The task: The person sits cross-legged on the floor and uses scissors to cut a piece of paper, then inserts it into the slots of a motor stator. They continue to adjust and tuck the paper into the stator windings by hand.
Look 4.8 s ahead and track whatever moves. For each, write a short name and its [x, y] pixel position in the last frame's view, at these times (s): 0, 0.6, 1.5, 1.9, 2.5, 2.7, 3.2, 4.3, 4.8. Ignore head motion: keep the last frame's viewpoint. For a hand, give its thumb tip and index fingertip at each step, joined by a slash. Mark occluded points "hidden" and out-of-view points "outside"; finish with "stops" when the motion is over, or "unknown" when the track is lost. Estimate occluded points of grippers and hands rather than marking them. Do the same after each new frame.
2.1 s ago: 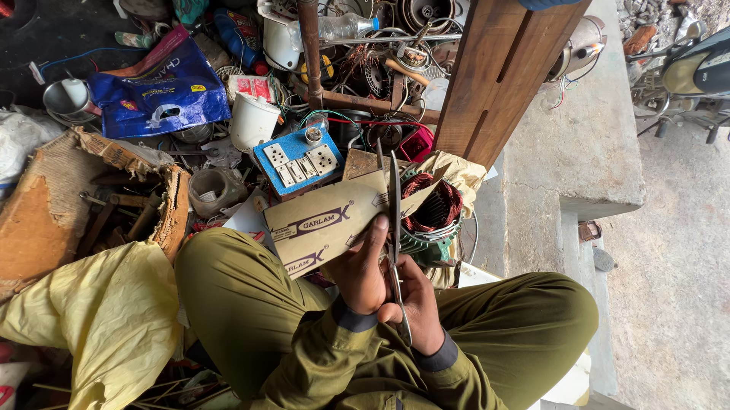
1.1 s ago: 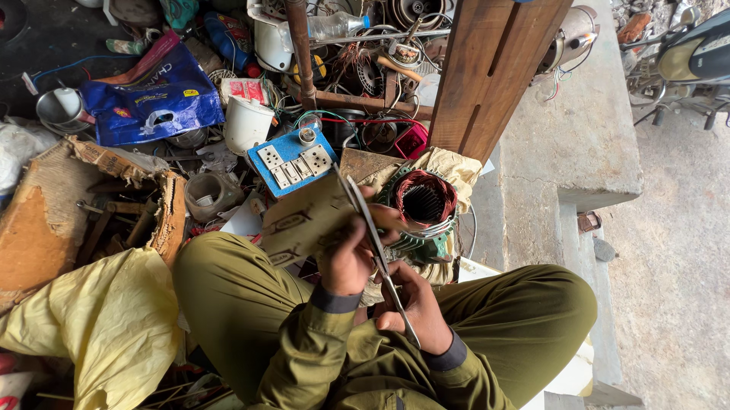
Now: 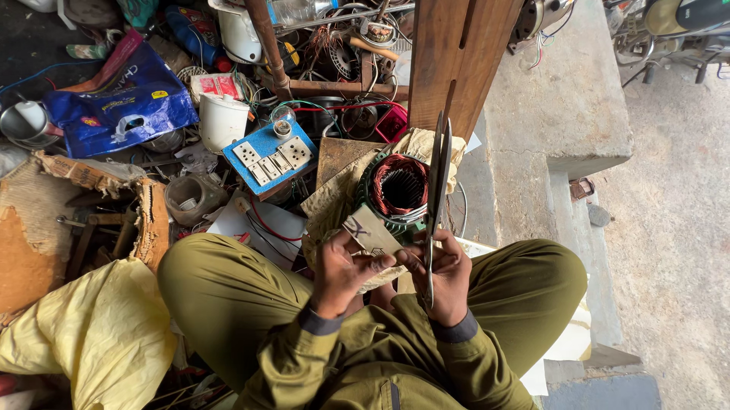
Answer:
large metal scissors: [431, 222] [403, 242] [397, 247] [397, 248] [398, 249] [400, 248] [402, 255] [401, 260] [420, 246]
narrow tan insulation paper strip: [374, 233] [338, 222] [327, 231] [334, 237] [338, 239] [341, 236] [363, 236] [362, 270] [373, 274]
left hand: [385, 255]/[378, 239] [356, 223]/[364, 228] [348, 236]/[352, 232] [355, 237]/[364, 235] [354, 239]/[354, 231] [356, 239]/[349, 228] [365, 257]/[376, 248] [371, 253]/[378, 256] [378, 285]/[369, 272]
right hand: [404, 255]/[418, 238] [383, 298]/[409, 241] [382, 318]/[406, 241] [386, 325]/[403, 242] [393, 328]/[398, 247] [394, 321]/[402, 246] [395, 327]/[408, 249] [390, 330]/[402, 255] [398, 279]/[421, 239]

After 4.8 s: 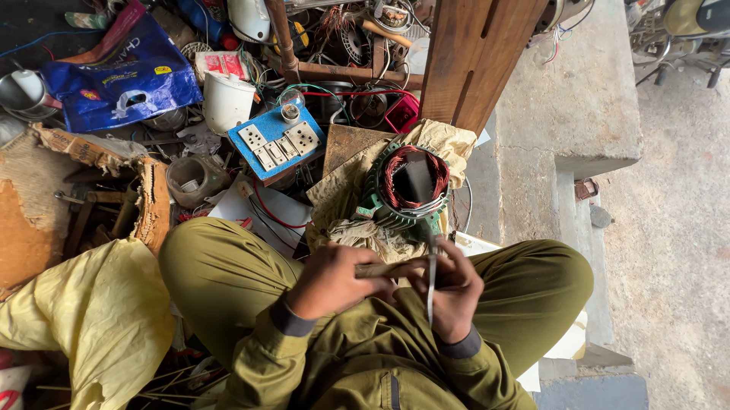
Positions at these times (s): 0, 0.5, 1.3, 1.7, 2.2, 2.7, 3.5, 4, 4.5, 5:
large metal scissors: [431, 245] [438, 250] [398, 261] [403, 267] [406, 257] [417, 259] hidden hidden hidden hidden
narrow tan insulation paper strip: [382, 270] [357, 234] [378, 217] [372, 218] [384, 231] [385, 226] [382, 164] [428, 151] [437, 136] [416, 142]
left hand: [387, 282]/[378, 268] [369, 251]/[365, 253] [378, 235]/[367, 244] [371, 240]/[365, 249] [381, 246]/[374, 251] [381, 234]/[380, 233] [372, 170]/[376, 154] [404, 157]/[422, 135] [419, 144]/[417, 138] [402, 141]/[402, 134]
right hand: [407, 277]/[433, 238] [407, 285]/[438, 246] [390, 321]/[401, 262] [397, 325]/[401, 262] [407, 312]/[404, 255] [417, 313]/[415, 258] [529, 288]/[553, 280] [559, 313]/[593, 300] [431, 147]/[438, 121] [431, 148]/[432, 143]

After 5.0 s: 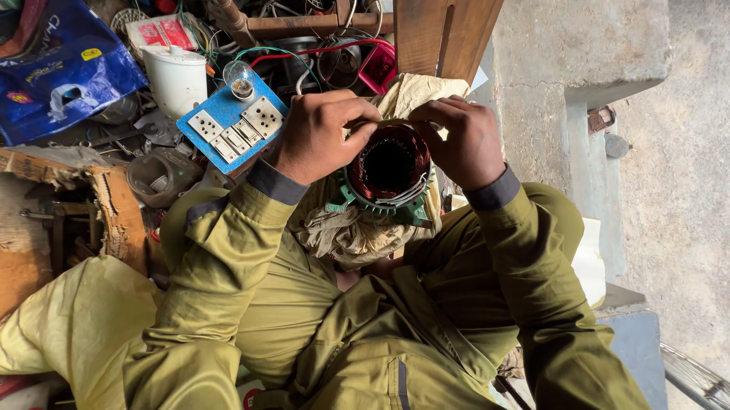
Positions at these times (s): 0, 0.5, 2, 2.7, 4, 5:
narrow tan insulation paper strip: [394, 122] [396, 130] [390, 127] [392, 125] [406, 133] [412, 139]
left hand: [375, 125]/[374, 116] [378, 132]/[378, 122] [378, 128]/[382, 121] [381, 123]/[385, 112] [393, 131]/[405, 121] [403, 133]/[404, 124]
right hand: [414, 125]/[415, 118] [409, 134]/[411, 128] [403, 133]/[401, 127] [401, 134]/[400, 128] [423, 143]/[425, 139] [420, 154]/[428, 154]

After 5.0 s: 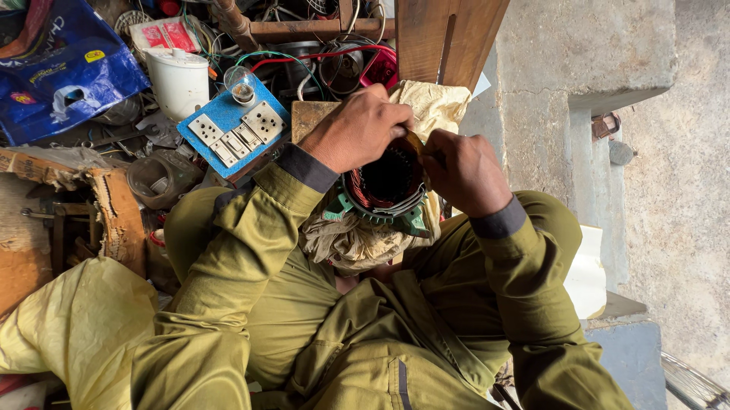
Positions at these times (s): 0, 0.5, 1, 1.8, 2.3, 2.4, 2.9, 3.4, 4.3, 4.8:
narrow tan insulation paper strip: [414, 141] [416, 142] [409, 123] [390, 130] [387, 131] [390, 133] [395, 135] [409, 129] [399, 136] [394, 143]
left hand: [405, 134]/[407, 125] [403, 125]/[405, 118] [399, 119]/[410, 99] [370, 132]/[376, 124] [364, 136]/[378, 131] [365, 136]/[377, 132] [365, 136]/[368, 132] [371, 138]/[382, 128] [373, 135]/[386, 136] [386, 150]/[381, 138]
right hand: [423, 156]/[431, 156] [424, 156]/[429, 150] [408, 139]/[415, 127] [399, 136]/[393, 126] [405, 135]/[413, 122] [406, 137]/[420, 124] [403, 142]/[408, 119] [411, 135]/[413, 113] [415, 137]/[410, 132] [410, 138]/[401, 134]

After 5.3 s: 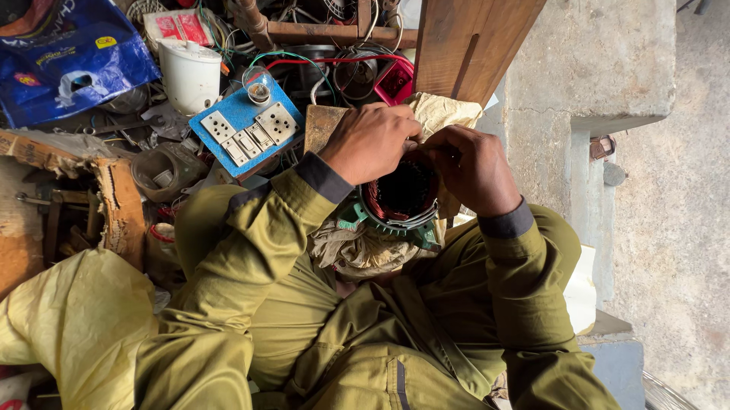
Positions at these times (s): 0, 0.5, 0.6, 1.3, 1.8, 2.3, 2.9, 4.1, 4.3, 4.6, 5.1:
narrow tan insulation paper strip: [415, 146] [417, 146] [417, 146] [406, 145] [398, 144] [405, 151] [401, 144] [405, 147] [408, 143] [402, 146] [391, 147]
left hand: [405, 140]/[409, 138] [402, 141]/[402, 141] [403, 139]/[402, 140] [387, 158]/[397, 140] [386, 151]/[387, 128] [381, 146]/[400, 131] [390, 144]/[390, 125] [395, 145]/[386, 130] [397, 145]/[386, 130] [397, 145]/[387, 133] [394, 149]/[394, 132]
right hand: [434, 154]/[430, 146] [431, 151]/[427, 144] [430, 151]/[425, 144] [423, 159]/[415, 150] [413, 151]/[414, 139] [422, 153]/[415, 146] [422, 149]/[413, 145] [422, 149]/[414, 143] [427, 146]/[420, 139] [417, 146]/[413, 141] [403, 155]/[398, 149]

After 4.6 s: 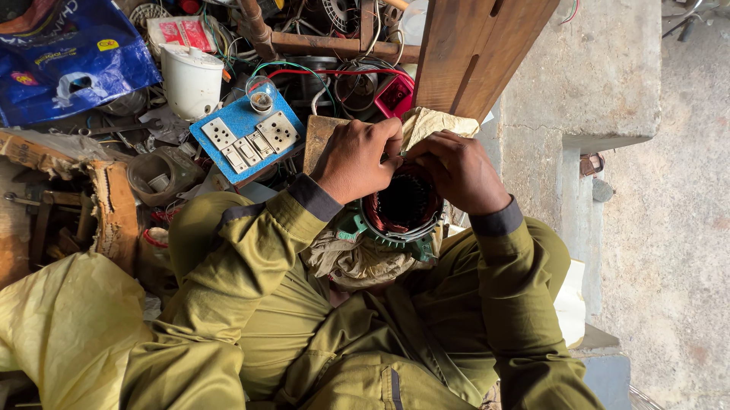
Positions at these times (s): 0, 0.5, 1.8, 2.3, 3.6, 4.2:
narrow tan insulation paper strip: [404, 161] [393, 161] [410, 155] [413, 154] [443, 171] [438, 180]
left hand: [398, 159]/[390, 147] [395, 163]/[397, 147] [407, 158]/[404, 149] [400, 152]/[401, 149] [429, 161]/[436, 154] [424, 160]/[431, 150]
right hand: [418, 161]/[414, 156] [405, 169]/[400, 163] [419, 158]/[420, 156] [419, 159]/[434, 144] [450, 184]/[452, 169] [443, 190]/[453, 175]

